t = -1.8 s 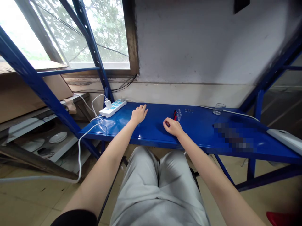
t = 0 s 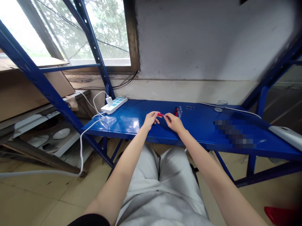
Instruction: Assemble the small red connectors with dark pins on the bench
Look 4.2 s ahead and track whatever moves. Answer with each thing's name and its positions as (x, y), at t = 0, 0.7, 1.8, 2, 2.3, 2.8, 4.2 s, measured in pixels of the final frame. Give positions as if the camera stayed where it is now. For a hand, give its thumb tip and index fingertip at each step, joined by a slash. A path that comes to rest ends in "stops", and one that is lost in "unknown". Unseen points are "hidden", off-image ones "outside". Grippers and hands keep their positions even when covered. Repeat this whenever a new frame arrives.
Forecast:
left hand: (158, 112)/(160, 113) (163, 115)/(162, 115) (162, 118)/(162, 117) (162, 120)/(162, 119) (162, 121)/(161, 120) (153, 115)/(155, 114) (156, 114)/(156, 113)
right hand: (166, 117)/(164, 117) (165, 118)/(164, 116) (165, 118)/(165, 119) (164, 119)/(165, 120) (165, 120)/(165, 120) (171, 118)/(170, 118) (165, 120)/(167, 120)

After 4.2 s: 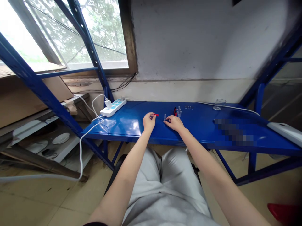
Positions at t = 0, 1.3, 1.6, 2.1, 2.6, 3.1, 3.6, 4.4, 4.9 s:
small red connector: (155, 116) (156, 115) (157, 114) (159, 114) (159, 116) (159, 114) (149, 111) (146, 112) (146, 112)
left hand: (156, 115)/(155, 114) (154, 114)/(154, 113) (154, 114)/(154, 113) (158, 116)/(160, 112) (158, 116)/(158, 115) (161, 116)/(160, 117) (151, 115)/(149, 116) (147, 116)/(146, 116) (149, 114)/(147, 115)
right hand: (164, 121)/(167, 120) (162, 117)/(163, 119) (162, 117)/(163, 118) (163, 117)/(163, 118) (161, 118)/(161, 118) (162, 117)/(162, 117) (161, 118)/(160, 117) (162, 115)/(160, 116) (181, 110)/(180, 108)

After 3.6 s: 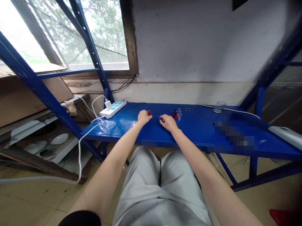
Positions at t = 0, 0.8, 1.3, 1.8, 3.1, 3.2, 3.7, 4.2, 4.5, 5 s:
small red connector: hidden hidden hidden (176, 117) (163, 116) (163, 116) (166, 117) (168, 117) (170, 119) (169, 120)
small clear tube: hidden hidden hidden hidden (179, 116) (178, 116) (171, 118) (171, 120) hidden hidden
left hand: (151, 117)/(149, 118) (147, 118)/(146, 118) (149, 116)/(147, 116) (174, 121)/(176, 112) (162, 117)/(161, 116) (161, 116)/(160, 116) (163, 118)/(163, 117) (165, 118)/(166, 113) (168, 122)/(170, 119) (166, 121)/(167, 120)
right hand: (161, 120)/(160, 119) (162, 117)/(160, 117) (181, 113)/(180, 111) (185, 119)/(184, 117) (180, 120)/(180, 120) (178, 119)/(179, 121) (173, 120)/(173, 121) (173, 121)/(173, 121) (172, 121)/(173, 122) (171, 121)/(171, 121)

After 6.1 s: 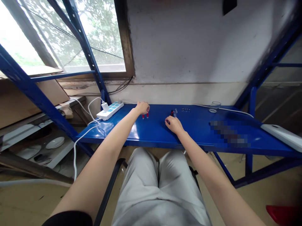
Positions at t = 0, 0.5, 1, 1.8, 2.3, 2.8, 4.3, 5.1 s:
small clear tube: hidden hidden hidden hidden hidden hidden (175, 117) (169, 115)
left hand: (147, 112)/(147, 112) (145, 113)/(146, 113) (145, 113)/(146, 113) (145, 113)/(146, 113) (151, 107)/(152, 106) (170, 120)/(173, 111) (160, 118)/(160, 117) (161, 119)/(160, 118)
right hand: (167, 121)/(166, 123) (167, 121)/(166, 123) (167, 121)/(166, 123) (167, 121)/(166, 122) (175, 118)/(174, 119) (178, 120)/(176, 119) (174, 120)/(173, 118) (173, 116)/(172, 116)

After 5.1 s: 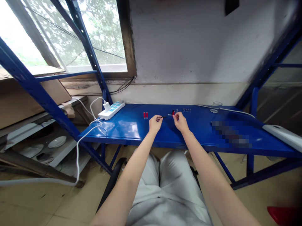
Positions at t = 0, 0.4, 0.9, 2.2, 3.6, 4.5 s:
small black connector: (160, 117) (160, 117) (160, 117) (166, 119) (167, 117) (150, 115)
left hand: (162, 118)/(162, 117) (162, 118)/(162, 117) (160, 118)/(160, 117) (167, 119)/(166, 119) (168, 119)/(168, 117) (149, 113)/(151, 113)

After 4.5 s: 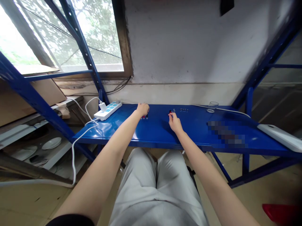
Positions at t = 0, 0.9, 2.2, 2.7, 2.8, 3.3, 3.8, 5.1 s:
small red connector: (170, 114) (170, 114) (170, 114) (168, 115) (167, 115) (166, 116) (158, 116) (157, 117)
small clear tube: hidden hidden hidden hidden hidden hidden (173, 115) (165, 117)
left hand: (146, 113)/(148, 113) (144, 113)/(147, 113) (161, 112)/(164, 109) (170, 117)/(172, 110) (170, 117)/(172, 111) (164, 116)/(165, 116) (156, 117)/(157, 116) (156, 118)/(156, 117)
right hand: (170, 116)/(168, 115) (170, 116)/(168, 116) (182, 114)/(178, 114) (183, 113)/(179, 114) (181, 114)/(178, 115) (171, 120)/(172, 118) (168, 119)/(171, 116) (170, 115)/(169, 116)

